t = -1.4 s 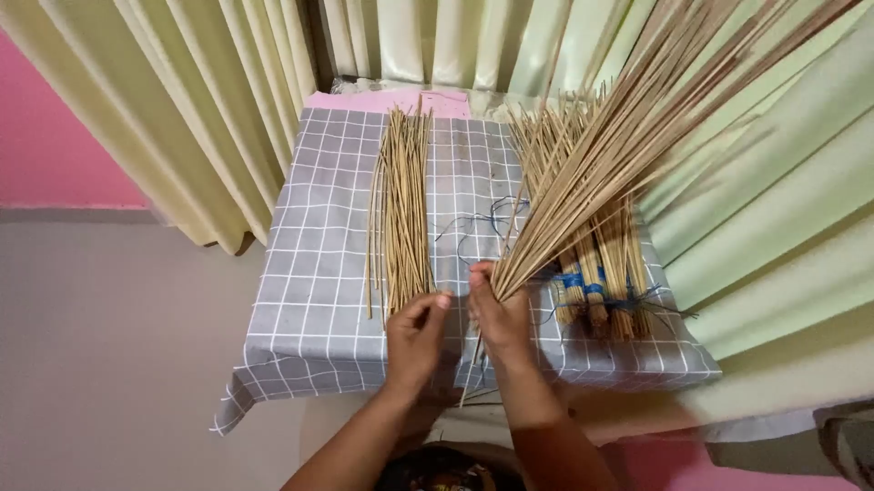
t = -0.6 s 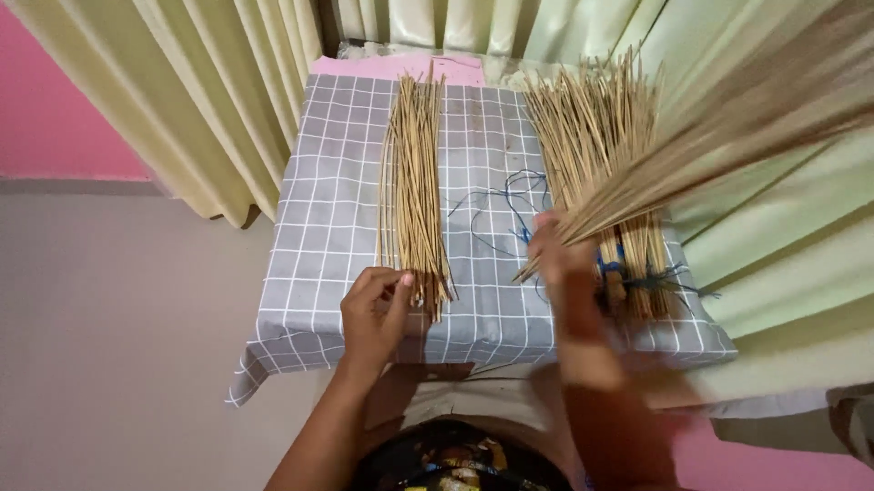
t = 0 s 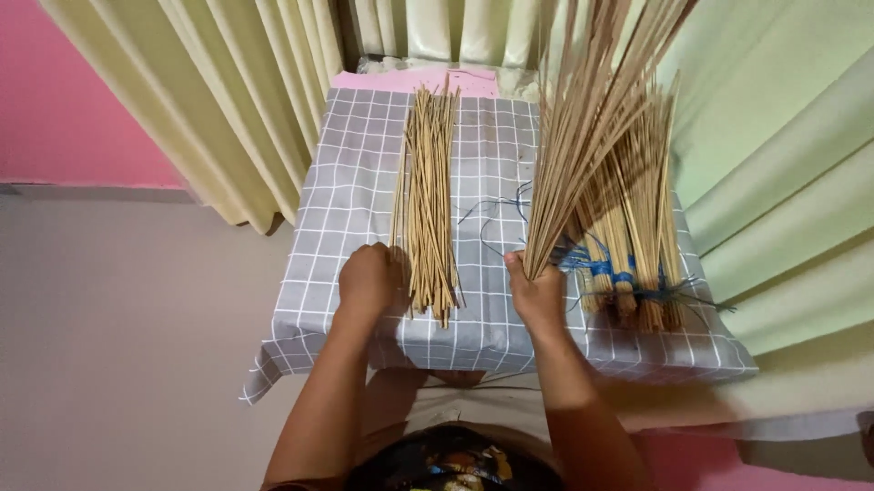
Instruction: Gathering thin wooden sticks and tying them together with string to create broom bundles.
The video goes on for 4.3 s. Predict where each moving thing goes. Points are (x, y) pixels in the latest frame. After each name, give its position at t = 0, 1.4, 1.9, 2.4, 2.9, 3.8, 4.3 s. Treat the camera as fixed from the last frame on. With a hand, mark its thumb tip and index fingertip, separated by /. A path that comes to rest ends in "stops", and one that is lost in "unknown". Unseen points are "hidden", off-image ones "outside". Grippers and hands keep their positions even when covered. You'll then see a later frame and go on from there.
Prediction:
bundle of thin wooden sticks: (580, 130) (544, 141) (583, 145) (668, 143) (640, 152) (570, 129) (558, 139)
single thin wooden stick: (397, 198) (289, 198) (529, 154) (600, 250) hidden hidden hidden
left hand: (392, 267)/(384, 265) (279, 252)/(273, 245) (448, 278)/(457, 272) (449, 283)/(456, 278) (478, 302)/(493, 273) (431, 249)/(407, 262) (390, 241)/(390, 248)
right hand: (512, 250)/(507, 265) (507, 254)/(507, 266) (500, 256)/(500, 246) (514, 252)/(502, 247) (492, 264)/(489, 249) (510, 259)/(506, 274) (511, 254)/(507, 271)

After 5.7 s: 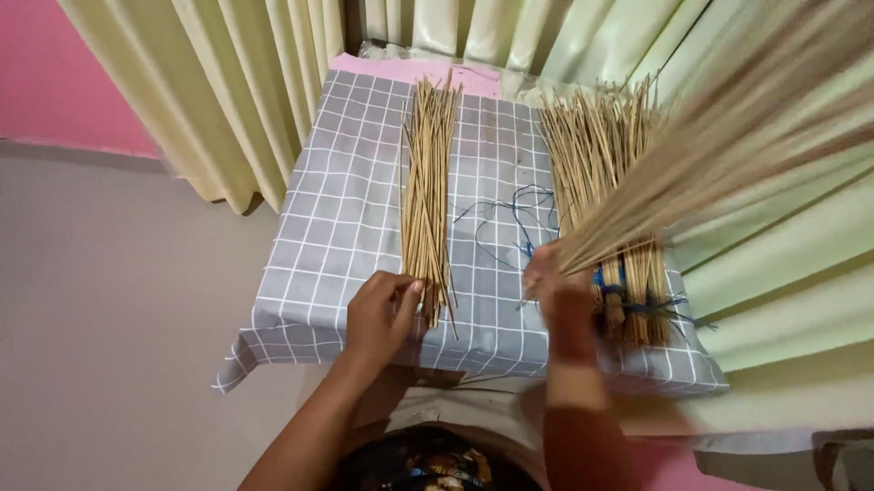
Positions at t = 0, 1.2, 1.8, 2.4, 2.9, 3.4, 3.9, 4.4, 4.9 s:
bundle of thin wooden sticks: (696, 164) (624, 142) (689, 192) (419, 101) (261, 196) (275, 224) (211, 67) (208, 218) (258, 240)
single thin wooden stick: hidden (401, 120) (649, 237) hidden hidden hidden hidden hidden hidden
left hand: (419, 287)/(417, 286) (388, 251)/(385, 245) (472, 319)/(477, 297) (461, 301)/(436, 241) (378, 248)/(403, 287) (402, 263)/(411, 304) (336, 180)/(317, 218) (354, 246)/(355, 288) (431, 305)/(449, 328)
right hand: (581, 248)/(554, 255) (513, 267)/(519, 300) (532, 259)/(528, 254) (462, 281)/(456, 267) (445, 329)/(432, 297) (524, 312)/(505, 268) (573, 338)/(568, 301) (491, 338)/(498, 301) (440, 370)/(449, 292)

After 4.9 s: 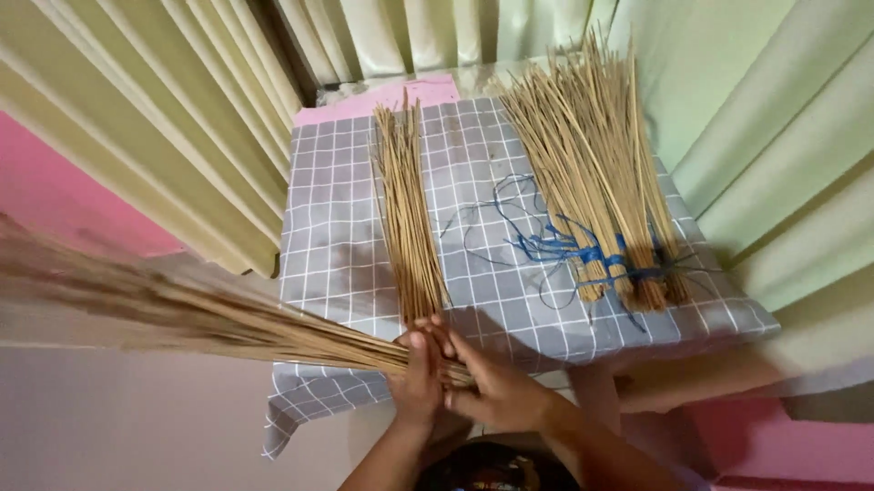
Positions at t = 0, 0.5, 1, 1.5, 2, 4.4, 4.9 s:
bundle of thin wooden sticks: (232, 325) (248, 329) (256, 315) (234, 348) (233, 319) (299, 284) (204, 240)
piece of blue string: (466, 229) (466, 229) (466, 229) (472, 234) (510, 126) (502, 310) (410, 219)
left hand: (416, 335)/(443, 351) (434, 354)/(436, 363) (417, 330)/(421, 317) (374, 306)/(360, 317) (367, 274)/(358, 282) (469, 299)/(447, 313) (376, 166)/(364, 226)
right hand: (439, 398)/(435, 315) (448, 391)/(410, 340) (438, 362)/(444, 367) (494, 267)/(496, 249) (516, 136)/(508, 139) unknown

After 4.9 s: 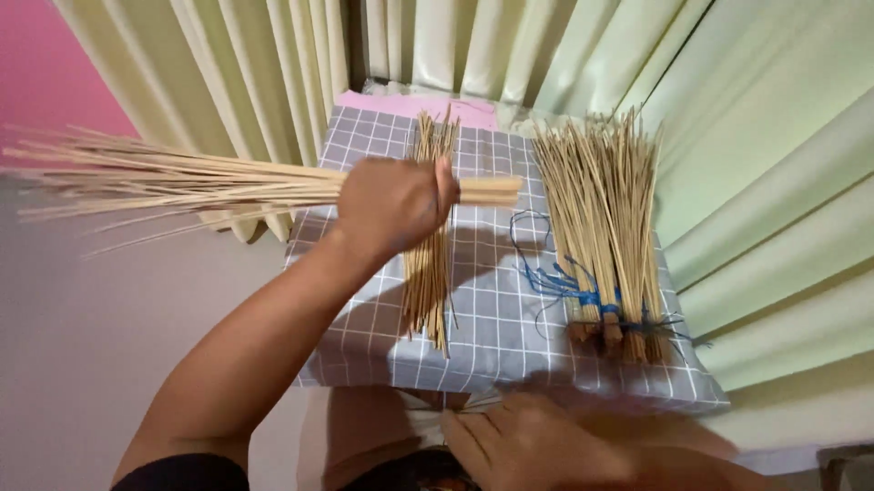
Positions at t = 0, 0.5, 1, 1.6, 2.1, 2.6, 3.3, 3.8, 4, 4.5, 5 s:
bundle of thin wooden sticks: (273, 185) (334, 229) (320, 218) (311, 231) (338, 252) (350, 257) (364, 259) (356, 238) (362, 238) (381, 187) (465, 222)
piece of blue string: (452, 225) (501, 296) (487, 250) (487, 264) (494, 312) (500, 328) (489, 318) (500, 311) (496, 291) (515, 336) (532, 359)
left hand: (453, 168)/(418, 218) (498, 281)/(466, 290) (481, 226)/(454, 253) (477, 243)/(452, 263) (489, 284)/(463, 297) (494, 298)/(464, 307) (495, 290)/(463, 308) (500, 292)/(460, 310) (499, 269)/(465, 294) (505, 328)/(479, 334) (538, 347)/(492, 335)
right hand: (472, 426)/(453, 410) (618, 148)/(614, 148) (476, 394)/(466, 390) (486, 303)/(481, 303) (529, 248)/(524, 243) (542, 274)/(551, 279) (505, 300)/(504, 297) (527, 275)/(521, 274) (505, 320)/(517, 299) (518, 344)/(508, 346) (542, 352)/(539, 352)

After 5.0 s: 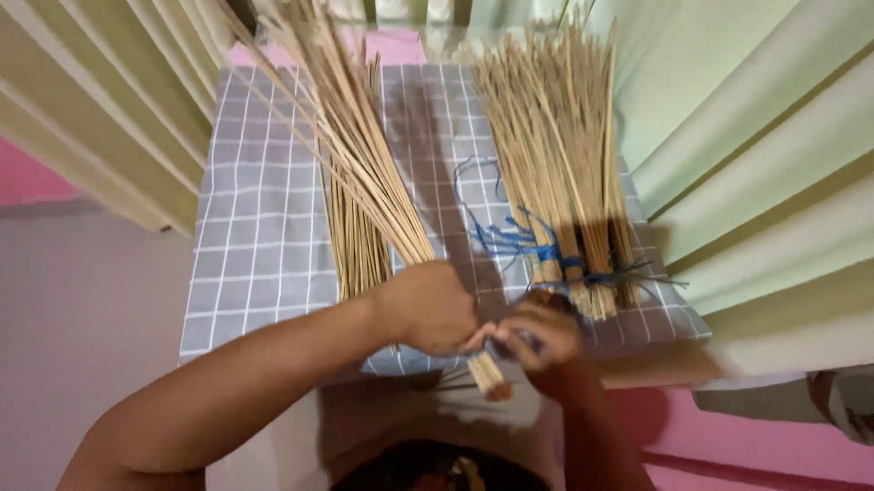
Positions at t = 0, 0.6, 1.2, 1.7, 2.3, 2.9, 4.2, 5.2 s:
bundle of thin wooden sticks: (382, 198) (275, 243) (268, 229) (266, 224) (429, 194) (461, 222) (444, 225) (444, 225)
piece of blue string: (485, 344) (465, 276) (470, 302) (472, 274) (494, 302) (493, 308) (461, 329) (467, 327)
left hand: (489, 330)/(438, 324) (464, 247)/(434, 279) (461, 277)/(429, 304) (471, 247)/(434, 279) (492, 325)/(470, 324) (495, 313)/(491, 303) (458, 310)/(461, 309) (463, 319)/(467, 312)
right hand: (499, 329)/(495, 330) (463, 294)/(453, 297) (548, 283)/(535, 289) (451, 353)/(437, 359) (508, 321)/(500, 322) (513, 316)/(499, 308) (464, 322)/(465, 293) (473, 307)/(473, 300)

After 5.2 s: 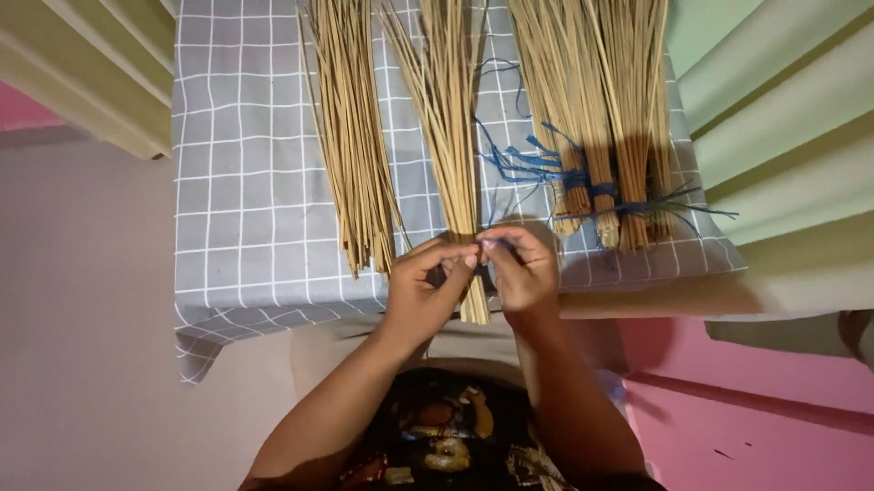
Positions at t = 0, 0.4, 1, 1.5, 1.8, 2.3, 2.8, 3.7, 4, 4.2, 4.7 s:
piece of blue string: (479, 266) (476, 251) (476, 261) (472, 273) (481, 273) (480, 275) (479, 273) (498, 276) (489, 284) (486, 291) (471, 280)
left hand: (475, 258)/(480, 251) (468, 258)/(476, 245) (469, 259)/(475, 246) (459, 258)/(450, 239) (460, 258)/(461, 241) (473, 261)/(490, 248) (449, 264)/(460, 259) (462, 271)/(469, 272) (479, 283)/(494, 282) (476, 279)/(484, 278) (425, 279)/(433, 266)
right hand: (486, 243)/(486, 236) (484, 245)/(477, 226) (484, 247)/(467, 238) (485, 259)/(484, 248) (487, 250)/(481, 247) (492, 262)/(480, 253) (539, 273)/(531, 271) (572, 271)/(564, 268) (496, 310)/(513, 260) (483, 314)/(503, 259) (543, 295)/(544, 279)

